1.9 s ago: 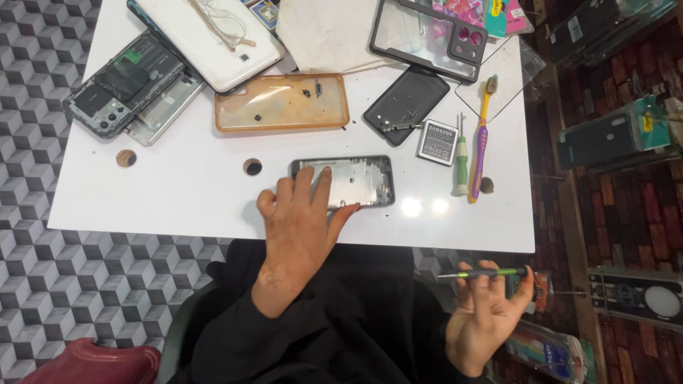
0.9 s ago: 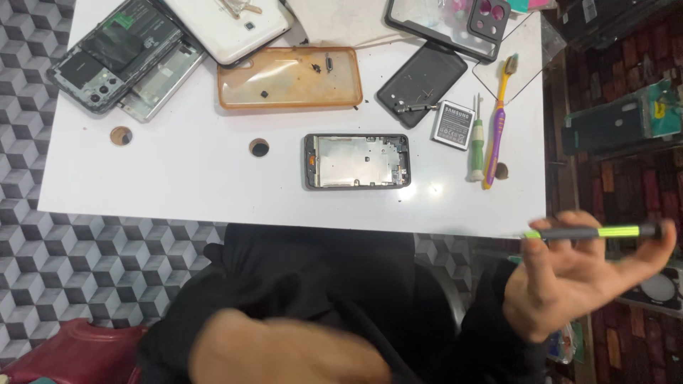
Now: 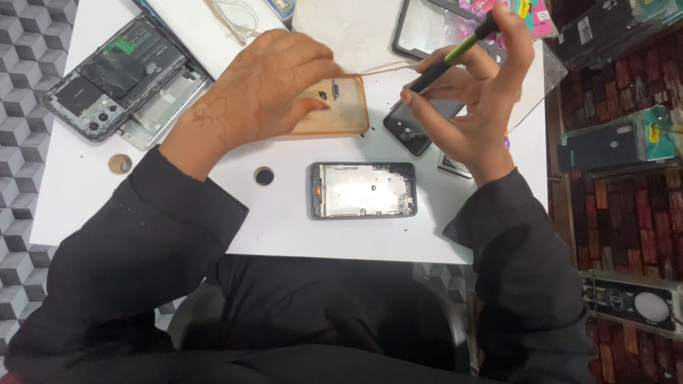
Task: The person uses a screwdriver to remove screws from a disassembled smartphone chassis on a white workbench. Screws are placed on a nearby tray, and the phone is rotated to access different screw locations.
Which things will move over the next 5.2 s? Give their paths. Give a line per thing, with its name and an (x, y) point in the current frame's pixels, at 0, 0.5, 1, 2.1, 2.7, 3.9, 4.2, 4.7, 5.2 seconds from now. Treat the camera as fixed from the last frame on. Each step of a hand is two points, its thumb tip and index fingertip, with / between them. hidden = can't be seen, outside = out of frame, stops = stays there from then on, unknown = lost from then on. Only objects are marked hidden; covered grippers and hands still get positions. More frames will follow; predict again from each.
black and green screwdriver: (444, 62) (438, 73) (431, 77) (453, 68) (442, 73) (388, 125) (379, 129) (376, 132) (429, 144)
left hand: (322, 109)/(336, 73) (281, 76)/(306, 76) (288, 80)/(296, 77) (322, 72)/(314, 72) (333, 84)/(315, 75) (350, 114)/(333, 95) (347, 110)/(335, 95) (349, 110)/(337, 97) (355, 110)/(341, 88)
right hand: (411, 86)/(497, 18) (407, 102)/(479, 40) (403, 104)/(474, 40) (415, 92)/(520, 40) (418, 91)/(492, 48) (365, 116)/(368, 105) (362, 115)/(368, 106) (365, 113)/(371, 104) (413, 160)/(408, 149)

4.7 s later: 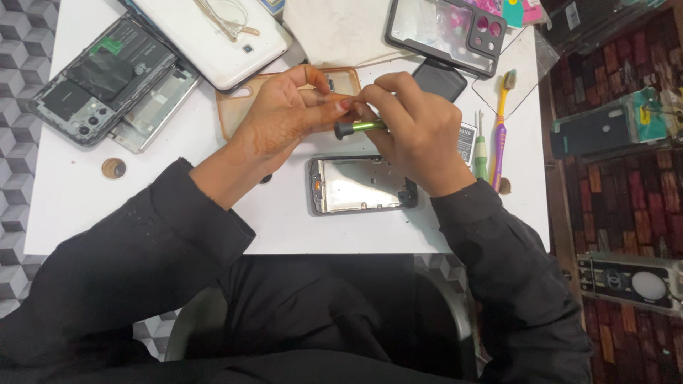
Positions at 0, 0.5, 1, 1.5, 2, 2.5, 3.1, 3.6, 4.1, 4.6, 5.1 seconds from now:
black and green screwdriver: (371, 126) (425, 135) (397, 161) (396, 160) (399, 161) (393, 160) stops
left hand: (344, 104)/(331, 92) (349, 104)/(334, 83) (344, 101)/(326, 82) (344, 98)/(327, 78) (345, 103)/(329, 79) (344, 107)/(332, 82) (344, 108)/(333, 83) (346, 109)/(335, 86) stops
right hand: (360, 107)/(366, 97) (410, 152)/(404, 142) (395, 171)/(382, 161) (393, 171)/(381, 159) (397, 172)/(384, 163) (393, 172)/(383, 160) (385, 167)/(387, 151) (382, 172)/(386, 151) stops

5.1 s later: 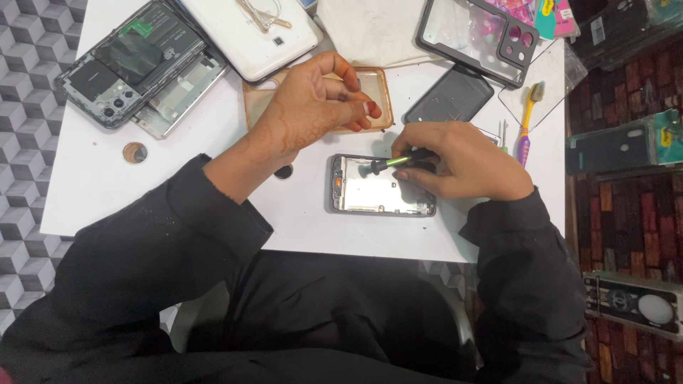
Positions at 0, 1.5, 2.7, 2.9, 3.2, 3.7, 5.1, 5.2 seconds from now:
black and green screwdriver: (408, 159) (417, 159) (430, 120) (422, 125) (419, 128) (419, 129) (422, 156) (426, 158)
left hand: (365, 110)/(357, 86) (378, 182)/(385, 178) (341, 160)/(376, 171) (346, 160)/(376, 171) (347, 160)/(376, 171) (344, 160)/(374, 172) (350, 159)/(381, 175) (355, 163)/(379, 177)
right hand: (400, 176)/(399, 157) (403, 175)/(405, 154) (430, 125)/(463, 82) (422, 129)/(450, 94) (418, 131)/(444, 98) (419, 132)/(443, 95) (427, 165)/(456, 141) (425, 170)/(458, 144)

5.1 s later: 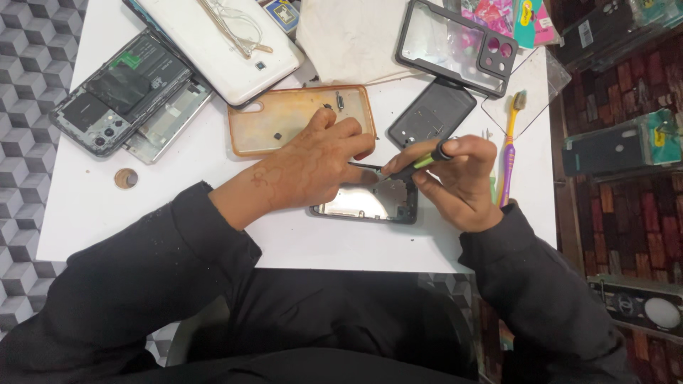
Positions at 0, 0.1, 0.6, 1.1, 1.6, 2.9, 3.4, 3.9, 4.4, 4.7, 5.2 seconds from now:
black and green screwdriver: (412, 167) (416, 169) (408, 167) (410, 165) (410, 162) (403, 163) (473, 133) (482, 129) (472, 135) stops
left hand: (343, 172)/(374, 186) (348, 176)/(373, 188) (348, 186)/(371, 190) (347, 184)/(369, 195) (346, 182)/(367, 194) (345, 185)/(370, 190) (342, 156)/(368, 158) (287, 82)/(308, 93) (295, 104)/(304, 107) (305, 108)/(309, 108) (296, 92)/(308, 87)
right hand: (419, 175)/(443, 152) (418, 180)/(445, 155) (411, 178)/(444, 152) (393, 181)/(447, 136) (407, 182)/(451, 150) (386, 177)/(423, 139) (457, 126)/(529, 111) (475, 115)/(545, 100) (465, 119)/(531, 102) (459, 122)/(522, 105) (460, 123)/(520, 101)

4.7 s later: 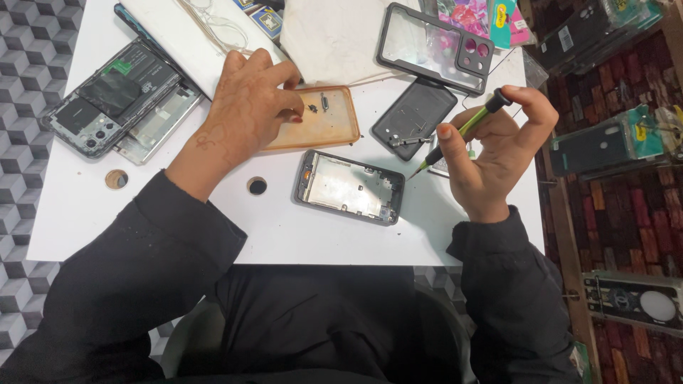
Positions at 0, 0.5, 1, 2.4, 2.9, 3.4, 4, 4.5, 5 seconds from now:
black and green screwdriver: (454, 138) (456, 136) (449, 123) (376, 178) (384, 170) (433, 108) (397, 119) (374, 141) (365, 149)
left hand: (297, 114)/(300, 115) (287, 99)/(299, 94) (325, 107)/(326, 101) (350, 173)/(346, 158) (349, 161)/(349, 146) (307, 100)/(311, 98) (335, 149)/(311, 133) (314, 221)/(344, 162) (324, 229)/(347, 162)
right hand: (445, 122)/(504, 102) (446, 122)/(501, 99) (450, 126)/(473, 97) (371, 156)/(357, 151) (367, 149)/(357, 146) (416, 113)/(401, 94) (404, 119)/(435, 88) (384, 140)/(415, 116) (376, 149)/(402, 129)

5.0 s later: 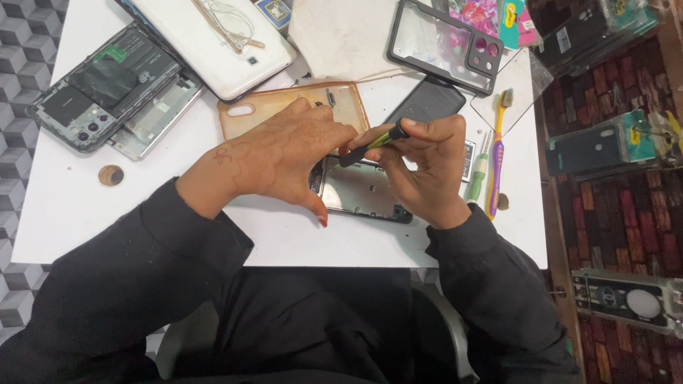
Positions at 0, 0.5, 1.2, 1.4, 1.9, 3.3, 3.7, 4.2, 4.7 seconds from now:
black and green screwdriver: (368, 146) (359, 149) (354, 150) (355, 150) (347, 150) (338, 151) (333, 156) stops
left hand: (324, 227)/(348, 159) (307, 218)/(311, 170) (311, 220)/(305, 176) (311, 220)/(302, 177) (309, 219)/(295, 177) (322, 198)/(320, 167) (312, 185)/(319, 176) (305, 228)/(319, 183) (309, 230)/(327, 168)
right hand: (379, 147)/(408, 127) (369, 150)/(397, 133) (369, 148)/(391, 128) (369, 148)/(392, 130) (355, 152)/(372, 132) (345, 157)/(361, 123) (330, 168)/(353, 131) (328, 176)/(357, 141) (339, 168)/(360, 135)

